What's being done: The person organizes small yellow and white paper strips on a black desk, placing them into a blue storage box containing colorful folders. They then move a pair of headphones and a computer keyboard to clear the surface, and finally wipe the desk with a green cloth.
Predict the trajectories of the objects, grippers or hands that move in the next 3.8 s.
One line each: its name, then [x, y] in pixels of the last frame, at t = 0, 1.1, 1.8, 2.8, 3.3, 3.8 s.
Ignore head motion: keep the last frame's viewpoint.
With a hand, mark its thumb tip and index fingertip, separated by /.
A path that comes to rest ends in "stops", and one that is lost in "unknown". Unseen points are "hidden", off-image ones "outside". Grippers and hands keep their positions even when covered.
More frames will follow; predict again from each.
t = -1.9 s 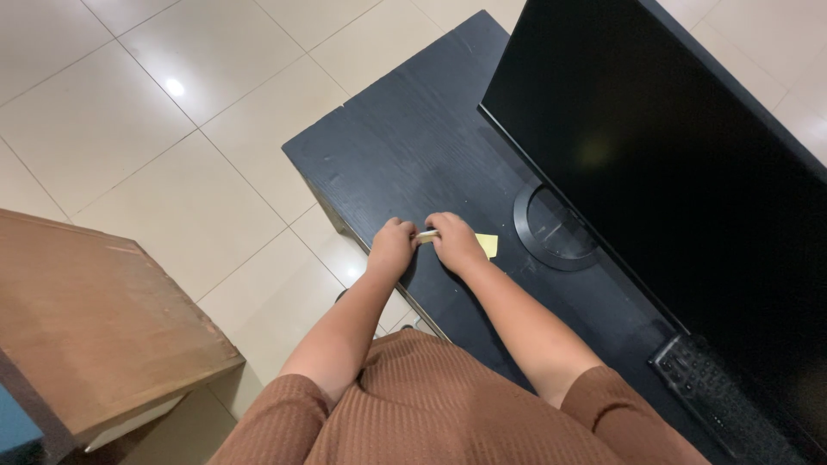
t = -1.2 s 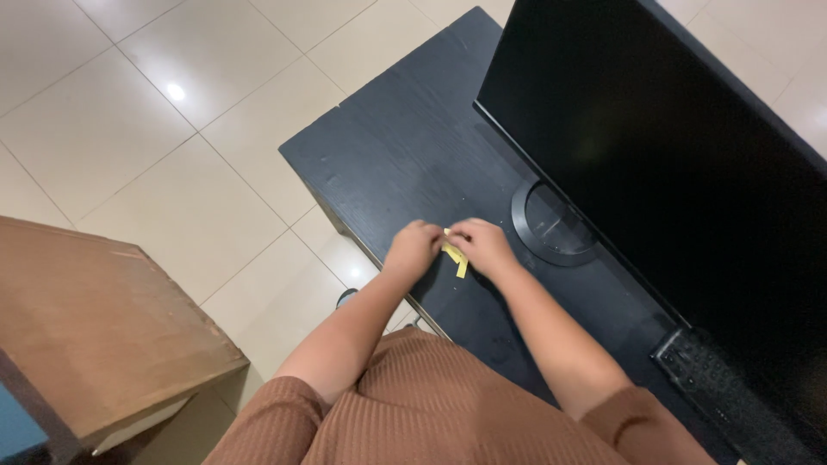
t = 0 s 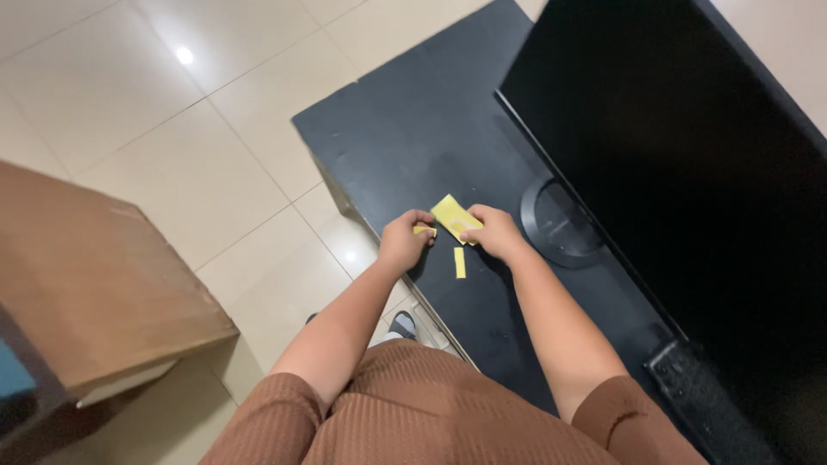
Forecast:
small bundle of yellow paper strips: [425, 231] [261, 300] [297, 280] outside outside outside
stack of yellow paper slips: [456, 218] [423, 249] [337, 237] outside outside outside
left hand: [431, 232]/[431, 220] [272, 293]/[275, 284] [291, 281]/[300, 267] outside outside outside
right hand: [462, 236]/[466, 222] [450, 250]/[449, 246] [341, 255]/[341, 242] outside outside outside

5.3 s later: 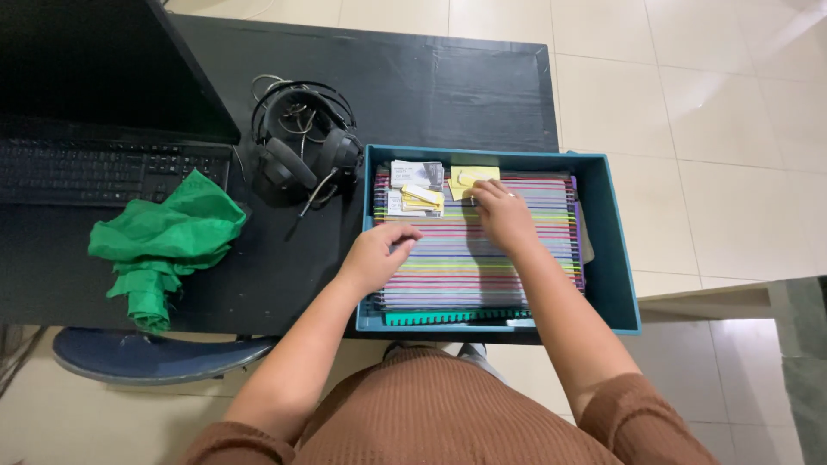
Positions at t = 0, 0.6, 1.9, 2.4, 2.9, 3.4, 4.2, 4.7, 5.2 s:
stack of yellow paper slips: [473, 181] [434, 191] stops
blue storage box with folders: [491, 242] [488, 242] [483, 163] [492, 160] [506, 184] [512, 187] [501, 218] stops
left hand: [412, 245]/[417, 234] [434, 274]/[426, 261] [490, 245]/[468, 241] [416, 206]/[417, 201] [501, 297]/[487, 288] [457, 296]/[439, 271] [464, 340]/[457, 326] [470, 350]/[463, 336] [461, 357]/[464, 336]
right hand: [480, 210]/[471, 194] [527, 292]/[538, 293] [527, 226]/[549, 208] [457, 286]/[459, 256] [545, 294]/[566, 295] [521, 310]/[546, 311] [545, 340]/[570, 337] [552, 348]/[580, 346] [548, 343]/[573, 341]

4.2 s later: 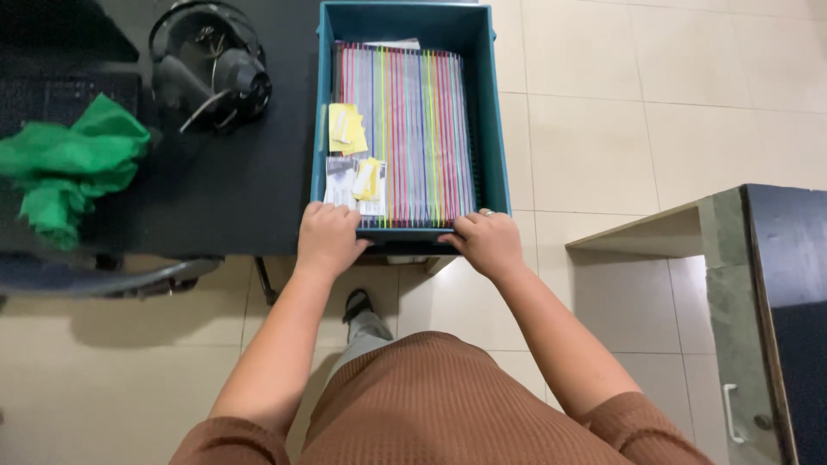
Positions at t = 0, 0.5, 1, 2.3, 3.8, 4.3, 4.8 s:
blue storage box with folders: [407, 125] [411, 128] [419, 125] [434, 124] stops
green cloth: [71, 161] [71, 161] [71, 161] [101, 150] [249, 176] stops
black headphones: [209, 67] [209, 67] [209, 67] [209, 67] [200, 51] [195, 54] outside
left hand: [367, 243]/[355, 226] [371, 251]/[360, 235] [360, 257]/[359, 235] [92, 194]/[82, 164] [159, 140]/[170, 132] [175, 121]/[172, 114] [167, 85]/[111, 17]
right hand: [443, 238]/[466, 233] [449, 245]/[475, 240] [447, 242]/[471, 239] [96, 193]/[83, 178] [240, 62]/[283, 78] [234, 75]/[265, 57] [226, 40]/outside

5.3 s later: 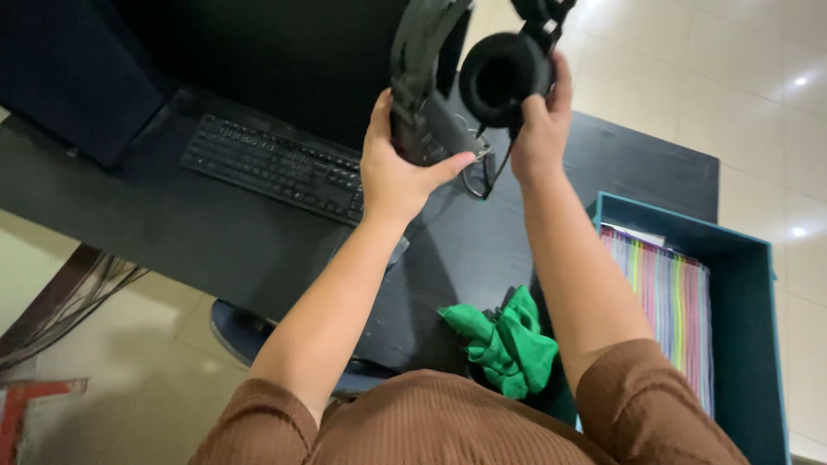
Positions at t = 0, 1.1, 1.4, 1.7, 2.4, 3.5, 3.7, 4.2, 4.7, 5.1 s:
black headphones: [472, 71] [393, 79] [382, 106] stops
black computer keyboard: [284, 168] [284, 168] [284, 168] [284, 168] [290, 169] [264, 206] [267, 207] [252, 199] [255, 214] [247, 206]
left hand: [468, 157]/[394, 89] [403, 158]/[330, 101] [388, 173]/[317, 118] [335, 229]/[303, 196] [217, 169]/[175, 142] [189, 197]/[167, 176] [194, 175]/[186, 174] [188, 137]/[209, 160] [201, 155]/[200, 178] [206, 164]/[196, 174]
right hand: [526, 100]/[555, 51] [439, 103]/[449, 73] [463, 142]/[477, 136] [394, 230]/[416, 227] [359, 214]/[406, 211] [336, 269]/[380, 246] [330, 260]/[378, 245] [216, 185]/[237, 156] [235, 173]/[240, 175] [228, 169]/[229, 168]

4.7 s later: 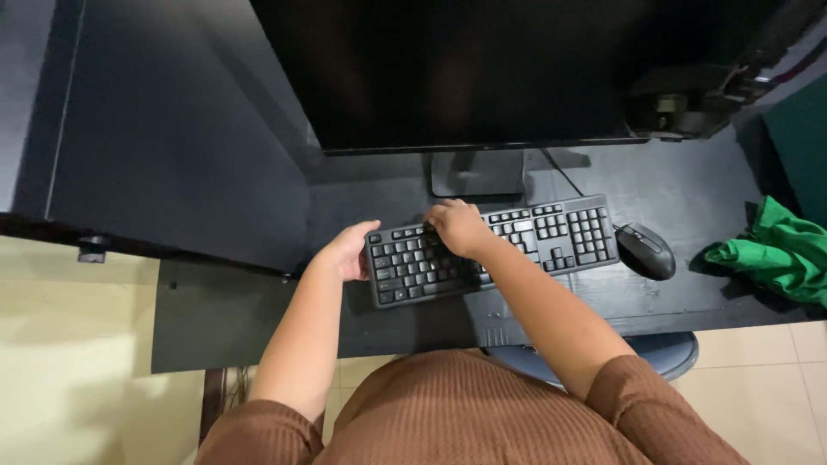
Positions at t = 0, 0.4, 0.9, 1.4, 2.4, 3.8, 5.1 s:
black computer keyboard: [491, 251] [491, 248] [491, 255] [487, 241] [521, 245] [513, 253] [474, 229]
left hand: [374, 216]/[387, 241] [388, 223]/[384, 239] [385, 229]/[369, 234] [369, 221]/[370, 220] [594, 297]/[602, 218] [568, 286]/[632, 240] [378, 212]/[344, 213]
right hand: [432, 219]/[429, 218] [438, 218]/[432, 217] [428, 232]/[422, 224] [442, 222]/[437, 209] [606, 201]/[598, 211] [591, 202]/[574, 205] [582, 215]/[606, 197]

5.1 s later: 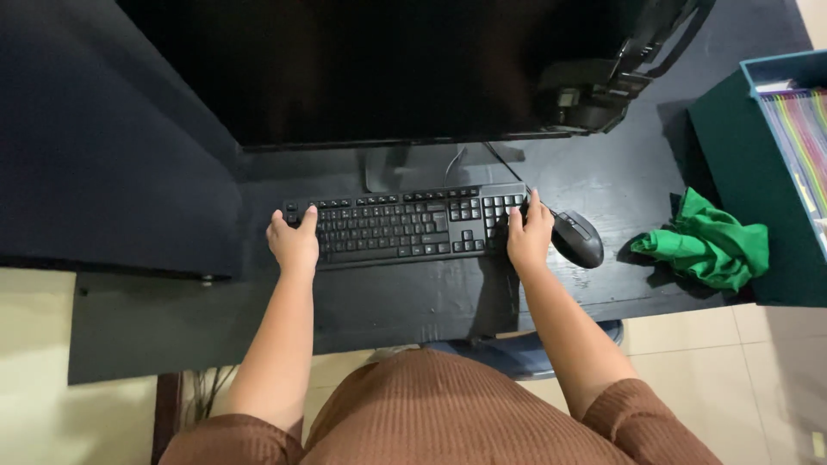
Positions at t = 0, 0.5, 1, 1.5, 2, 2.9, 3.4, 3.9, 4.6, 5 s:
black computer mouse: [578, 239] [578, 239] [578, 239] [573, 234] [575, 228] [574, 222] [582, 245] [573, 215] stops
left hand: [311, 211]/[276, 212] [313, 212]/[284, 200] [314, 218]/[293, 202] [354, 229]/[342, 204] [458, 277]/[464, 248] [444, 280]/[431, 241] stops
right hand: [515, 211]/[538, 192] [531, 203]/[537, 193] [529, 205]/[542, 189] [568, 249]/[587, 213] [554, 243]/[579, 211] [560, 244]/[578, 216] [562, 262]/[586, 241] [556, 230]/[574, 207] [556, 233]/[576, 208] [556, 236]/[582, 207]

